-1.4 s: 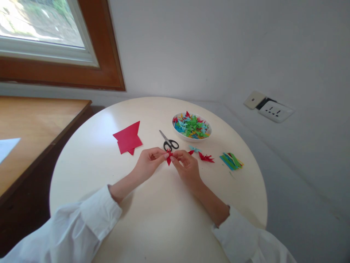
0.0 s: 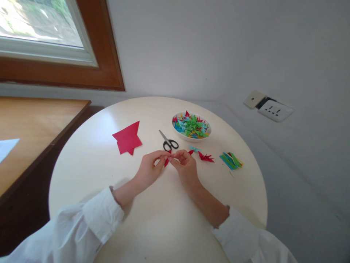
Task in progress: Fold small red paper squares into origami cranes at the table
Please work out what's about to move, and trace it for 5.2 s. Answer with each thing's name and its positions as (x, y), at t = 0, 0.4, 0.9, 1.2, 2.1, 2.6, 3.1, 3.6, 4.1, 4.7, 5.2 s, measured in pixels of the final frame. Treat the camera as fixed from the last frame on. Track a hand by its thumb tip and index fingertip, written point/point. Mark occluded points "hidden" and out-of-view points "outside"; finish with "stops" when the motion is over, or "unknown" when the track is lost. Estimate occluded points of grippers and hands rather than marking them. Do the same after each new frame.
left hand: (166, 157)/(172, 157) (167, 156)/(166, 152) (170, 157)/(169, 156) (169, 154)/(167, 154) (170, 155)/(168, 156) (171, 158)/(170, 159) (170, 156)/(169, 157) (165, 158)/(170, 157) (170, 159)/(170, 157) (169, 157)/(168, 156) (170, 156)/(167, 158)
right hand: (169, 158)/(175, 157) (168, 156)/(171, 152) (168, 157)/(168, 156) (166, 158)/(165, 157) (168, 158)/(167, 160) (169, 159)/(169, 163) (168, 158)/(170, 158) stops

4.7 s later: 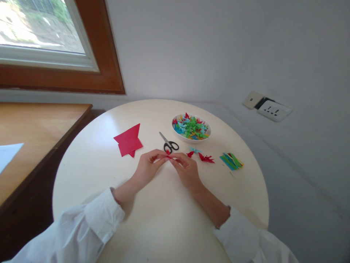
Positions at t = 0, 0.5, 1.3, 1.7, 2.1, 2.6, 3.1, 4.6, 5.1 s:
right hand: (170, 159)/(168, 157) (170, 159)/(168, 157) (168, 158)/(170, 152) (168, 159)/(170, 153) (168, 159)/(169, 156) (167, 159)/(167, 157) (167, 160)/(167, 162) (164, 165)/(163, 165) (166, 163)/(166, 168)

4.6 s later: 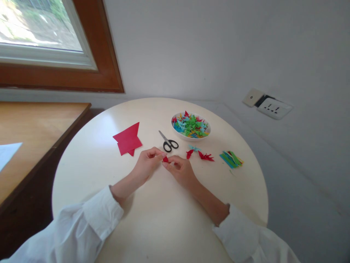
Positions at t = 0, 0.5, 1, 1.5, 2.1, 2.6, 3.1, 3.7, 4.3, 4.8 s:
left hand: (168, 154)/(166, 158) (169, 155)/(170, 155) (169, 155)/(165, 159) (169, 155)/(166, 161) (170, 156)/(172, 162) (171, 155)/(171, 162) (171, 156)/(170, 160) (171, 156)/(170, 157) stops
right hand: (163, 163)/(162, 163) (166, 161)/(166, 167) (164, 162)/(163, 165) (166, 162)/(164, 166) (170, 158)/(169, 167) (169, 156)/(168, 166) (170, 157)/(172, 158) (169, 158)/(168, 157) stops

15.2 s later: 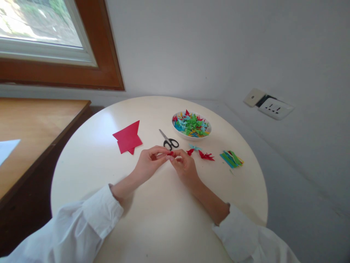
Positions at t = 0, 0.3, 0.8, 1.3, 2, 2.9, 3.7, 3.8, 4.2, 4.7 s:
left hand: (172, 157)/(171, 154) (171, 156)/(171, 154) (170, 155)/(170, 154) (167, 156)/(169, 157) (165, 154)/(167, 155) (166, 157)/(168, 158) (168, 153)/(166, 155) (169, 153)/(166, 154) (171, 155)/(167, 155) (172, 155)/(168, 167)
right hand: (169, 157)/(169, 156) (170, 156)/(170, 156) (169, 158)/(169, 158) (171, 158)/(170, 160) (167, 157)/(167, 157) (169, 158)/(170, 159) (173, 155)/(171, 157) (173, 154)/(171, 157) (171, 155)/(172, 162) (174, 155)/(173, 163)

